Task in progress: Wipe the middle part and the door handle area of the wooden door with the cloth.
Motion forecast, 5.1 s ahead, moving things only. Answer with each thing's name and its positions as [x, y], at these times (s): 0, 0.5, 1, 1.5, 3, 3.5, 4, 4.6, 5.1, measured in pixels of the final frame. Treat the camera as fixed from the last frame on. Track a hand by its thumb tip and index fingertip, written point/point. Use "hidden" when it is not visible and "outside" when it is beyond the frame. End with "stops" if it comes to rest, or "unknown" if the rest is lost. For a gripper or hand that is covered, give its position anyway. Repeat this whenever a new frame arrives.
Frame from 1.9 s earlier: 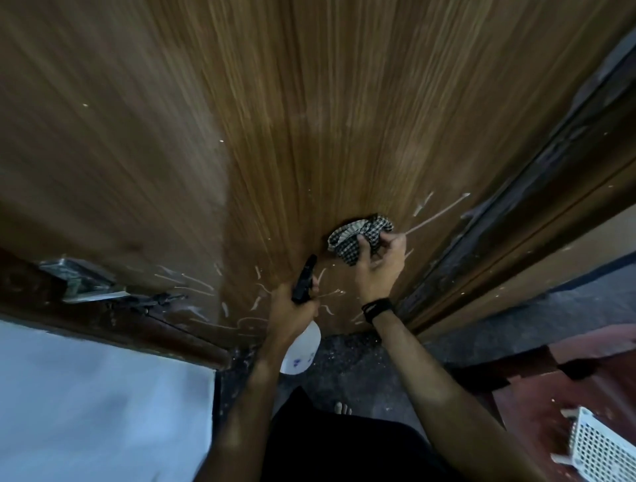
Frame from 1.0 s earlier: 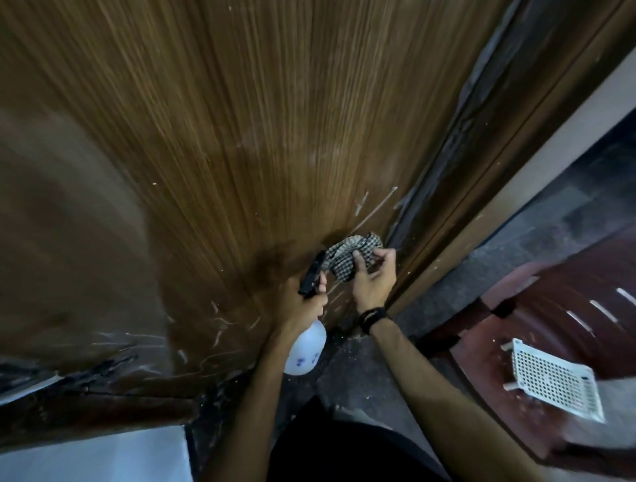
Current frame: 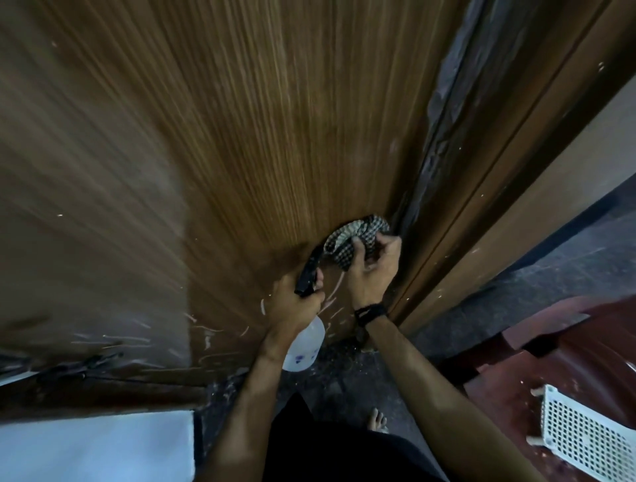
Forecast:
black and white checkered cloth: [356, 238] [368, 217] [390, 179] [411, 125] hidden hidden outside hidden [428, 49]
white spray bottle with black nozzle: [303, 324] [321, 304] [334, 282] [343, 249] [341, 10] outside outside outside [298, 214]
left hand: [322, 290]/[327, 283] [333, 274]/[341, 268] [353, 247]/[361, 235] [368, 202]/[380, 194] outside outside unknown
right hand: [360, 238]/[373, 240] [373, 221]/[387, 217] [396, 185]/[413, 175] [418, 137]/[440, 111] unknown

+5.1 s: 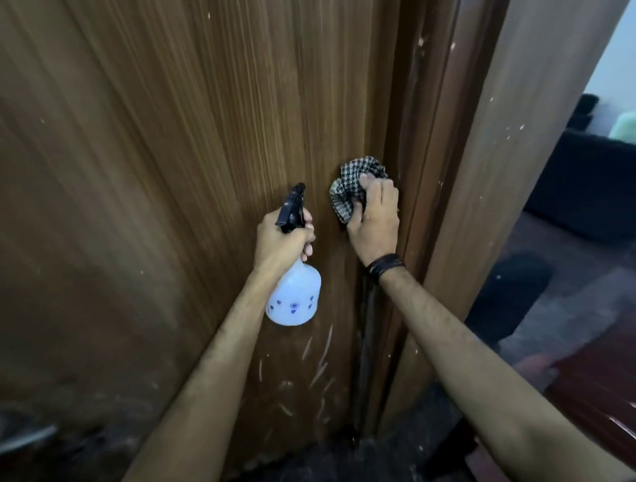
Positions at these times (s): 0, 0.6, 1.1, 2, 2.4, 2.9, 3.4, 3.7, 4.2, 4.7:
black and white checkered cloth: [357, 185] [350, 256] [349, 297] [345, 328] [338, 351] [337, 352] [325, 358] [315, 359] [342, 354] [340, 368]
white spray bottle with black nozzle: [293, 272] [302, 381] [319, 425] [317, 410] [317, 421] [316, 423] [308, 433] [310, 439] [315, 448] [317, 452]
left hand: [306, 238]/[311, 226] [306, 346]/[303, 340] [326, 382]/[324, 380] [322, 377]/[325, 380] [320, 390]/[322, 387] [317, 391]/[319, 391] [309, 404]/[309, 398] [311, 409]/[312, 404] [316, 420]/[316, 415] [321, 426]/[322, 424]
right hand: [364, 205]/[362, 180] [357, 271]/[354, 258] [354, 305]/[352, 294] [340, 330]/[343, 317] [333, 354]/[333, 348] [331, 352]/[332, 347] [319, 363]/[316, 354] [307, 362]/[303, 353] [336, 355]/[336, 345] [333, 369]/[336, 361]

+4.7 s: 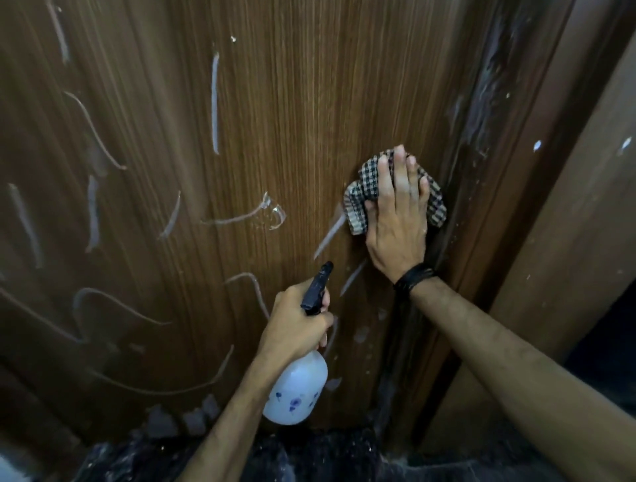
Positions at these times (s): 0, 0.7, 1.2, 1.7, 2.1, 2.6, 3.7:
black and white checkered cloth: [392, 192] [341, 259] [382, 265] [373, 293] [371, 284] [374, 325] [343, 354]
white spray bottle with black nozzle: [299, 362] [277, 389] [276, 414] [274, 403] [293, 393] [277, 417] [264, 442]
left hand: [321, 316]/[324, 308] [297, 342]/[299, 332] [306, 375]/[309, 366] [307, 370]/[307, 359] [321, 363]/[325, 354] [308, 386]/[314, 380] [300, 416]/[304, 405]
right hand: [374, 200]/[388, 160] [336, 270]/[320, 239] [373, 267]/[387, 236] [362, 295]/[368, 268] [360, 287]/[366, 265] [364, 324]/[373, 304] [334, 355]/[331, 342]

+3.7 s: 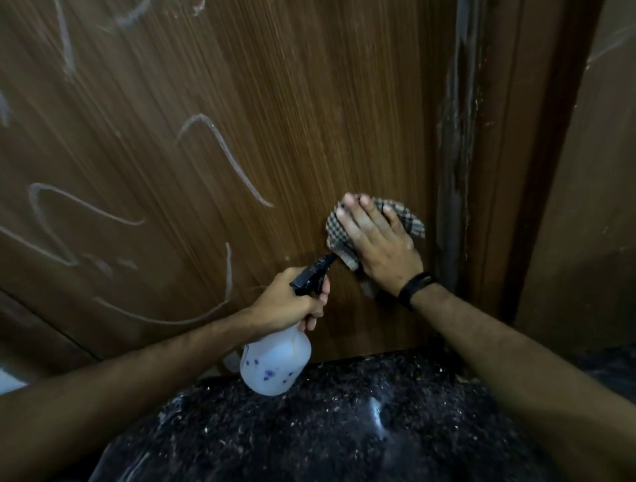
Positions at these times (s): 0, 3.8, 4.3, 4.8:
black and white checkered cloth: [370, 228] hidden hidden outside
white spray bottle with black nozzle: [279, 341] [370, 172] [343, 109] [313, 65]
left hand: [323, 309]/[327, 295] [437, 82]/[439, 61] outside outside

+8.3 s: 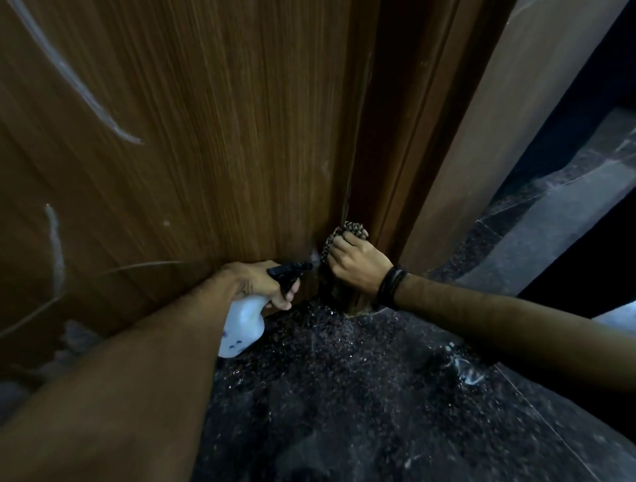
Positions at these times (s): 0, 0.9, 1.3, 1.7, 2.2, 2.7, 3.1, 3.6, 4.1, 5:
black and white checkered cloth: hidden hidden [341, 251] [338, 272] [358, 191] outside outside hidden hidden hidden
white spray bottle with black nozzle: hidden hidden [263, 312] [278, 315] [270, 264] [303, 110] outside hidden hidden hidden

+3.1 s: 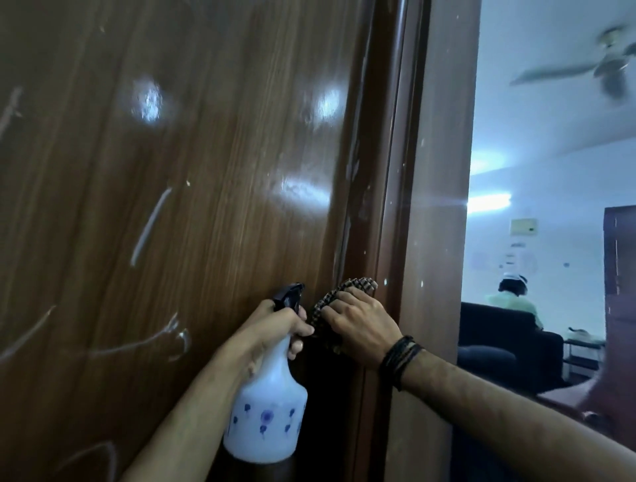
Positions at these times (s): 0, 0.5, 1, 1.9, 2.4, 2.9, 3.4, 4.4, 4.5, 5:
black and white checkered cloth: [342, 299] [364, 179] [374, 94] [384, 16] [375, 100] [338, 98] [287, 189] [207, 295] [199, 301] [187, 224]
white spray bottle with black nozzle: [269, 394] [301, 260] [313, 126] [327, 89] [305, 133] [248, 151] [129, 304] [97, 470] [74, 478] [32, 435]
left hand: [308, 330]/[306, 316] [338, 216]/[339, 202] [346, 96]/[350, 85] [356, 62]/[359, 56] [339, 105]/[338, 97] [279, 120]/[284, 110] [174, 250]/[181, 239] [150, 374]/[147, 364] [125, 371]/[127, 356] [110, 327]/[111, 305]
right hand: [331, 331]/[330, 325] [344, 210]/[344, 202] [364, 113]/[362, 105] [361, 26]/[365, 20] [361, 115]/[354, 111] [327, 98]/[338, 84] [270, 183]/[287, 154] [184, 294]/[199, 251] [181, 303]/[194, 259] [167, 220]/[185, 181]

